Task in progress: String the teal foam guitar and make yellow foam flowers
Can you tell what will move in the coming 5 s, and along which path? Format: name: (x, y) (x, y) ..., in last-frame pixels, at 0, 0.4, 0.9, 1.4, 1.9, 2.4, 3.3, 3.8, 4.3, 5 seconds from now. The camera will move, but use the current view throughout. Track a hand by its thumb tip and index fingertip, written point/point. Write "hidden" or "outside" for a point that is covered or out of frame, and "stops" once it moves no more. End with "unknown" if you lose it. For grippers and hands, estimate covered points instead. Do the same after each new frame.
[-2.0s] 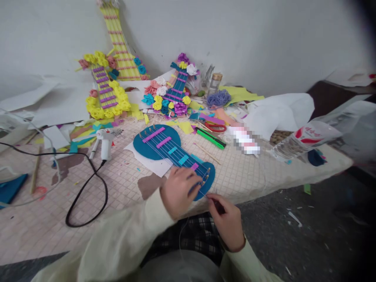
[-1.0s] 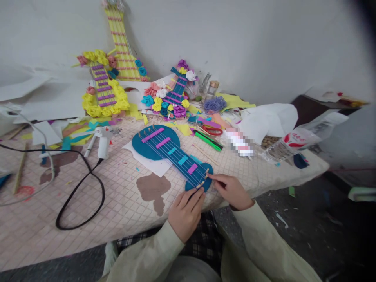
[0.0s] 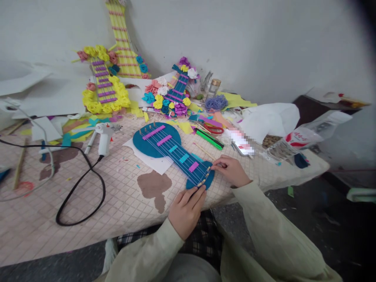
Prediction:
thin white string: (211, 168) (209, 165) (200, 167) (200, 169) (193, 178) (194, 187) (196, 189) (201, 190) stops
left hand: (201, 205)/(209, 193) (201, 206)/(208, 193) (202, 206)/(208, 193) (203, 206)/(208, 193) (202, 207)/(206, 197) (196, 203)/(198, 200) (200, 176)/(200, 177) (202, 180)/(202, 178) (203, 173)/(211, 174) (197, 172)/(208, 174)
right hand: (211, 165)/(213, 168) (207, 163)/(210, 165) (199, 168)/(209, 170) (200, 170)/(202, 173) (195, 180)/(196, 184) (196, 189)/(196, 190) (198, 192)/(195, 194) (202, 192)/(199, 195) stops

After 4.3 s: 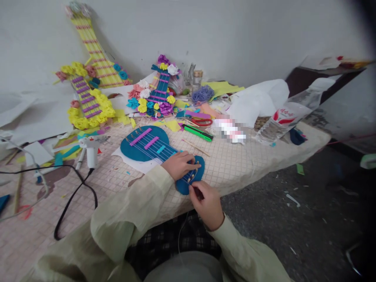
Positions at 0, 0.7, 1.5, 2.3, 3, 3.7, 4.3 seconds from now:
thin white string: (190, 186) (191, 186) (199, 178) (196, 176) (180, 182) stops
left hand: (192, 169)/(200, 168) (187, 168)/(198, 169) (194, 188)/(191, 179) (188, 189)/(185, 172) (168, 186)/(166, 177) (169, 186)/(168, 178) (178, 182)/(178, 183)
right hand: (192, 188)/(189, 191) (193, 187)/(190, 191) (202, 179)/(198, 178) (199, 176)/(196, 176) (184, 182)/(180, 184) stops

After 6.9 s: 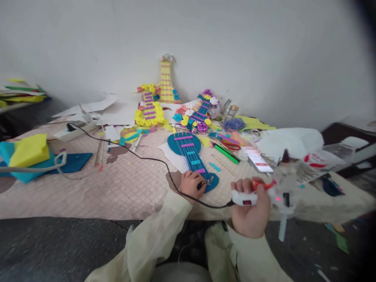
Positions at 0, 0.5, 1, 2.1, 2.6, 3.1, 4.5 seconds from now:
white hot glue gun: (277, 190) (242, 206) (243, 208) (221, 213) (219, 212) stops
thin white string: hidden (206, 183) (207, 184) (190, 187) stops
left hand: (205, 184)/(205, 185) (206, 184)/(207, 186) (208, 185)/(209, 187) (190, 186)/(189, 191) stops
right hand: (256, 182)/(255, 181) (231, 203)/(229, 200) (232, 208)/(230, 213) (212, 219)/(211, 221) (207, 218)/(208, 230) (207, 217)/(209, 223) (207, 219)/(210, 227)

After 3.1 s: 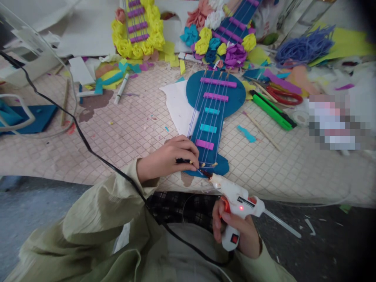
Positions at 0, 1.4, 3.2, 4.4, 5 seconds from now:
teal foam guitar: (211, 116) (211, 116) (209, 115) (205, 160) (210, 115)
white hot glue gun: (239, 202) (239, 205) (273, 219) hidden (124, 80)
right hand: (221, 213)/(221, 217) (220, 215)/(222, 222) (252, 237)/(227, 228) unknown

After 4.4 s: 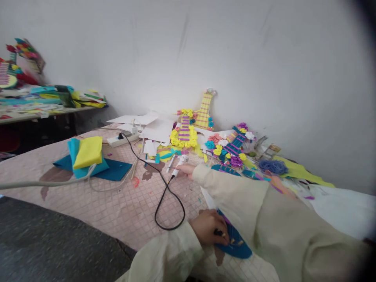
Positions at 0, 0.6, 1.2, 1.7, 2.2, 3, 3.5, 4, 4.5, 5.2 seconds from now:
teal foam guitar: (234, 235) (234, 197) stops
thin wooden stick: hidden hidden (296, 253) (247, 261) (243, 252) (240, 266) (237, 264) (238, 259) (235, 256) (234, 251)

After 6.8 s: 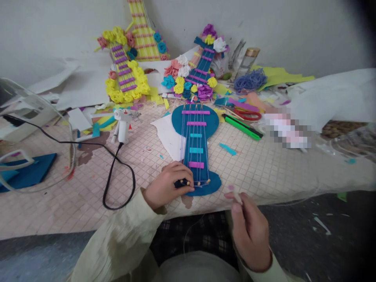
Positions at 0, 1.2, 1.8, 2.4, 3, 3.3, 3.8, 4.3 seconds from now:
thin wooden stick: (237, 197) (215, 190) (217, 186) (217, 183) (221, 181) (224, 180) (284, 146) (271, 158)
right hand: (230, 204)/(224, 198) (227, 192)/(227, 194) (229, 187)/(230, 188) (226, 182)/(227, 180) (228, 180)/(229, 181) (231, 178)/(232, 179) (285, 156)/(283, 156) (221, 190)/(222, 189)

